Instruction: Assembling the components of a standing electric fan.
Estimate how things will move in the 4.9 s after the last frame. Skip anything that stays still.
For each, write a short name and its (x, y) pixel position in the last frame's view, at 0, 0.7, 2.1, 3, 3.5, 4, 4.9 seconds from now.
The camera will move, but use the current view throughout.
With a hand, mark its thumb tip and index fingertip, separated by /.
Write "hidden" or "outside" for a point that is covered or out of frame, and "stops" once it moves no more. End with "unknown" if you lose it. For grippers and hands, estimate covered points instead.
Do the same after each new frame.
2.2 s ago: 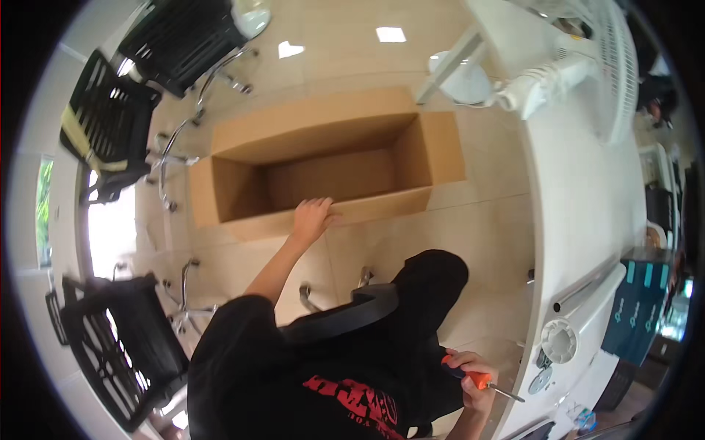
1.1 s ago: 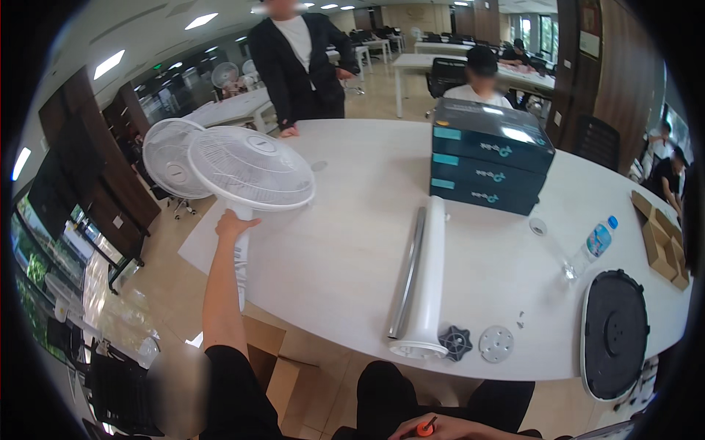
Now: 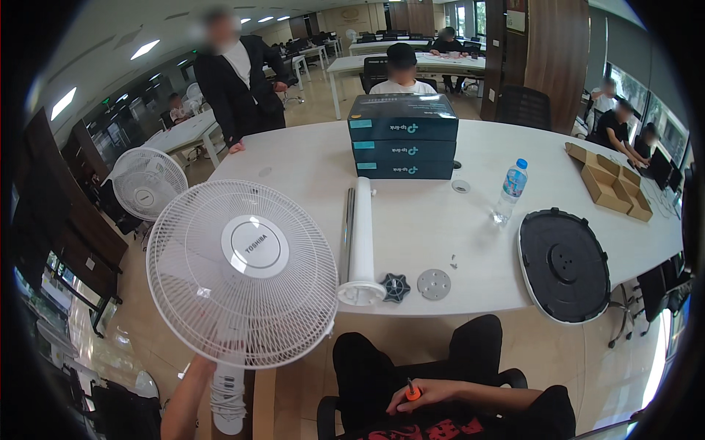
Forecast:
orange-handled screwdriver: (413, 393) (407, 355) (510, 364) (538, 407) (561, 396) (543, 377) (541, 367)
white fan head with rear grille: (218, 273) (247, 364) (409, 421) (454, 406) (469, 412) (482, 401) (468, 403)
white Toshiba front grille: (215, 240) (228, 340) (426, 403) (481, 390) (499, 404) (506, 392) (493, 398)
right hand: (398, 408)/(386, 411) (385, 356)/(370, 356) (501, 359)/(488, 366) (531, 405)/(527, 392) (549, 390)/(548, 380) (532, 375)/(537, 372) (532, 365)/(540, 369)

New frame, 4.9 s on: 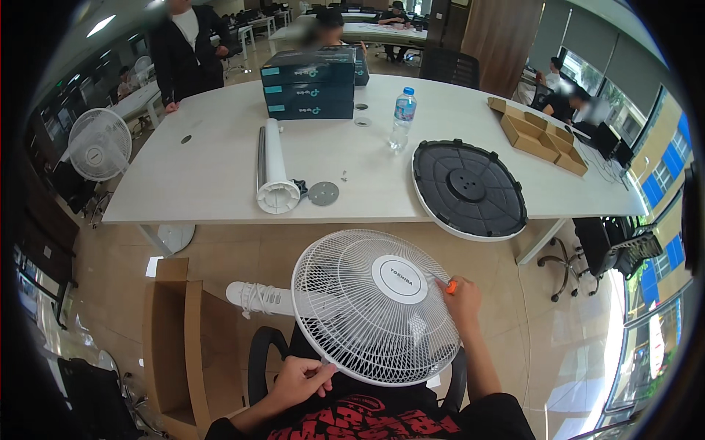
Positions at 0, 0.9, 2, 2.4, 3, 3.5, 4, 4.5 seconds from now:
orange-handled screwdriver: (452, 287) (370, 325) (329, 354) (329, 359) (383, 312) (388, 312) (399, 308) (353, 363)
left hand: (332, 367)/(329, 383) (345, 370)/(344, 385) (330, 369)/(323, 350) (332, 371)/(333, 356) (336, 367)/(329, 356) (333, 372)/(323, 364) (340, 376)/(336, 364) (344, 380)/(342, 360)
right hand: (441, 285)/(451, 290) (346, 319)/(344, 311) (335, 362)/(325, 356) (336, 363)/(320, 361) (363, 309)/(357, 298) (366, 308)/(363, 301) (374, 303)/(371, 297) (341, 353)/(317, 348)

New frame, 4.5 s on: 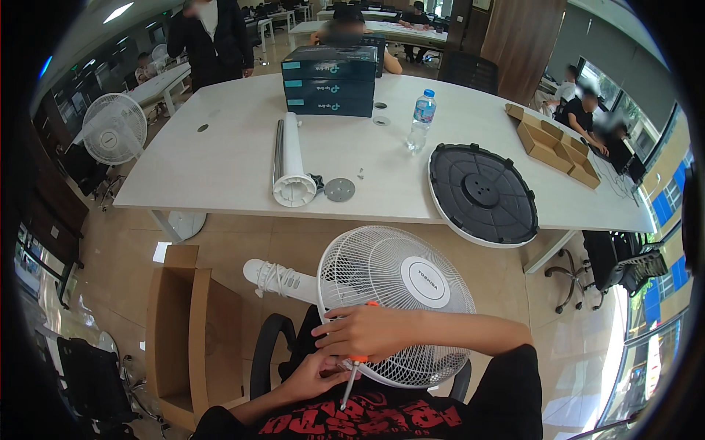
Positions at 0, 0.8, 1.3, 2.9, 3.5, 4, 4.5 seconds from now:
orange-handled screwdriver: (359, 360) (336, 351) (385, 352) (520, 343) (660, 315) hidden hidden
white Toshiba front grille: (405, 299) (395, 282) (411, 285) (489, 334) (586, 324) (579, 278) (303, 136)
translucent fan blade: hidden hidden (372, 286) (393, 295) stops
left hand: (348, 376)/(348, 356) (342, 363)/(333, 352) (339, 364)/(336, 351) (323, 326)/(309, 326) (399, 319)/(402, 301) (471, 304)/(498, 280) (193, 258)/(199, 202)
right hand: (348, 349)/(325, 343) (345, 357)/(345, 334) (389, 363)/(397, 334) (511, 341)/(521, 338) (651, 301)/(651, 313) unknown

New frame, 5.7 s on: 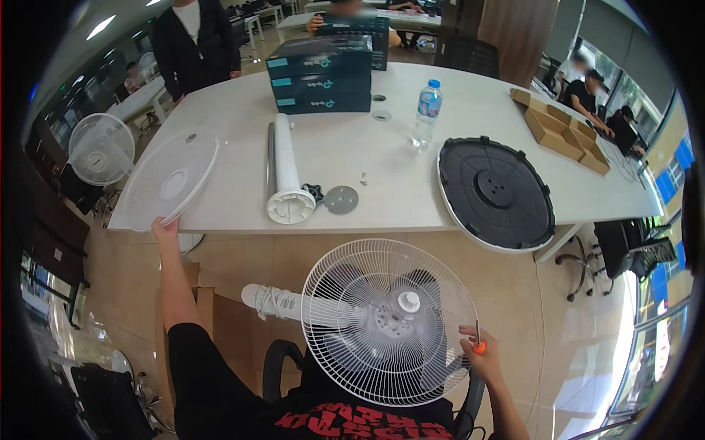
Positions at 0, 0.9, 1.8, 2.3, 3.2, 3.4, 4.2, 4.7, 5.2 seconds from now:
orange-handled screwdriver: (479, 346) (451, 310) (441, 330) (446, 334) (477, 325) (476, 327) (441, 326) (441, 331) (443, 323)
translucent fan blade: (404, 307) (403, 299) (403, 307) (409, 311) (426, 317) (427, 319) (421, 313) (420, 324) (420, 317)
white blade locking cap: (409, 300) (409, 300) (409, 300) (409, 300) (409, 300) (409, 300) (427, 312) (427, 324) (427, 316)
left hand: (162, 215)/(163, 212) (390, 301)/(396, 270) (443, 362)/(462, 302) unknown
right hand: (460, 342)/(461, 331) (436, 305)/(438, 297) (417, 338)/(421, 323) (422, 342)/(426, 330) (455, 319)/(462, 313) (456, 320)/(460, 314) (428, 330)/(426, 307) (427, 336)/(431, 321) (431, 325)/(432, 308)

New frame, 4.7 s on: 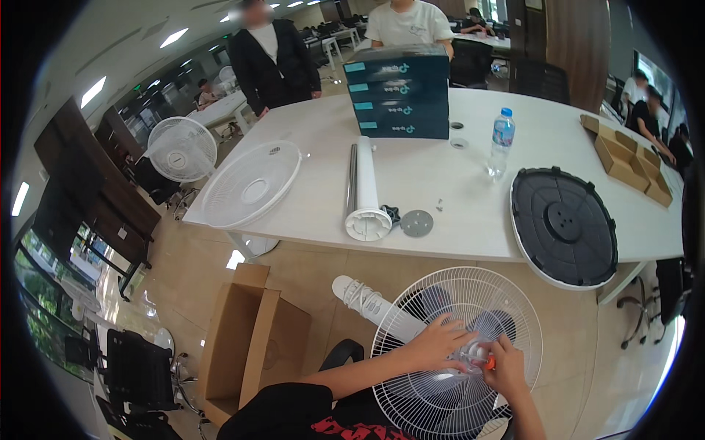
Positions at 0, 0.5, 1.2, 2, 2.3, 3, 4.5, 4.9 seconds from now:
orange-handled screwdriver: (489, 362) (493, 354) (489, 347) (508, 353) (502, 356) (502, 356) (484, 240) (486, 202)
white blade locking cap: (478, 352) (479, 344) (478, 342) (478, 343) (481, 343) (480, 343) (482, 235) (470, 219)
left hand: (463, 370)/(476, 329) (466, 363)/(476, 321) (466, 363)/(477, 322) (464, 362)/(475, 322) (465, 360)/(475, 320) (465, 359)/(475, 320) (470, 369)/(480, 351) (467, 365)/(477, 350)
right hand: (475, 365)/(483, 350) (481, 354)/(486, 337) (476, 351)/(487, 338) (485, 354)/(492, 341) (483, 356)/(491, 343) (478, 355)/(497, 335) (475, 244)/(484, 234) (468, 203)/(480, 195)

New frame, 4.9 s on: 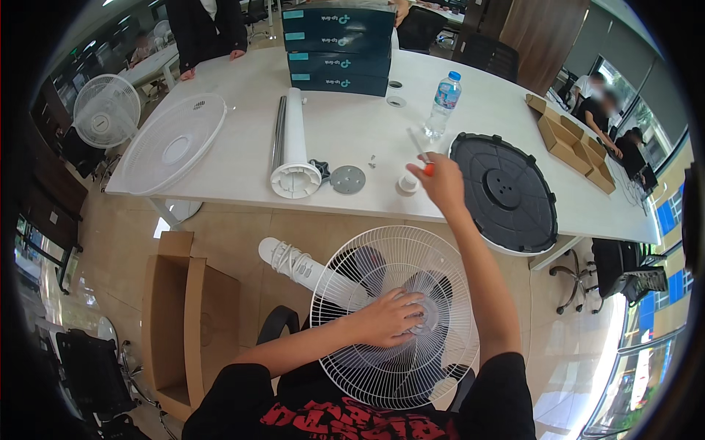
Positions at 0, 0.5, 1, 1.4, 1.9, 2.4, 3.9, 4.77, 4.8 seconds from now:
orange-handled screwdriver: (427, 168) (510, 323) (486, 338) (479, 344) (481, 345) (482, 343) (477, 350) (499, 336) (498, 335)
translucent fan blade: (420, 313) (420, 310) (426, 304) (425, 311) (456, 303) (328, 138) (365, 123) stops
left hand: (409, 336)/(419, 320) (413, 338)/(430, 314) (399, 321)/(423, 301) (396, 326)/(438, 301) (424, 322)/(475, 282) (315, 157)/(323, 115) (401, 295)/(411, 271) (377, 332)/(393, 308) (377, 331)/(393, 308)
right hand: (408, 167)/(421, 160) (498, 314)/(500, 312) (474, 332)/(473, 319) (469, 340)/(472, 321) (469, 344)/(471, 323) (470, 343)/(475, 323) (467, 348)/(471, 326) (483, 338)/(487, 307) (483, 338)/(487, 307)

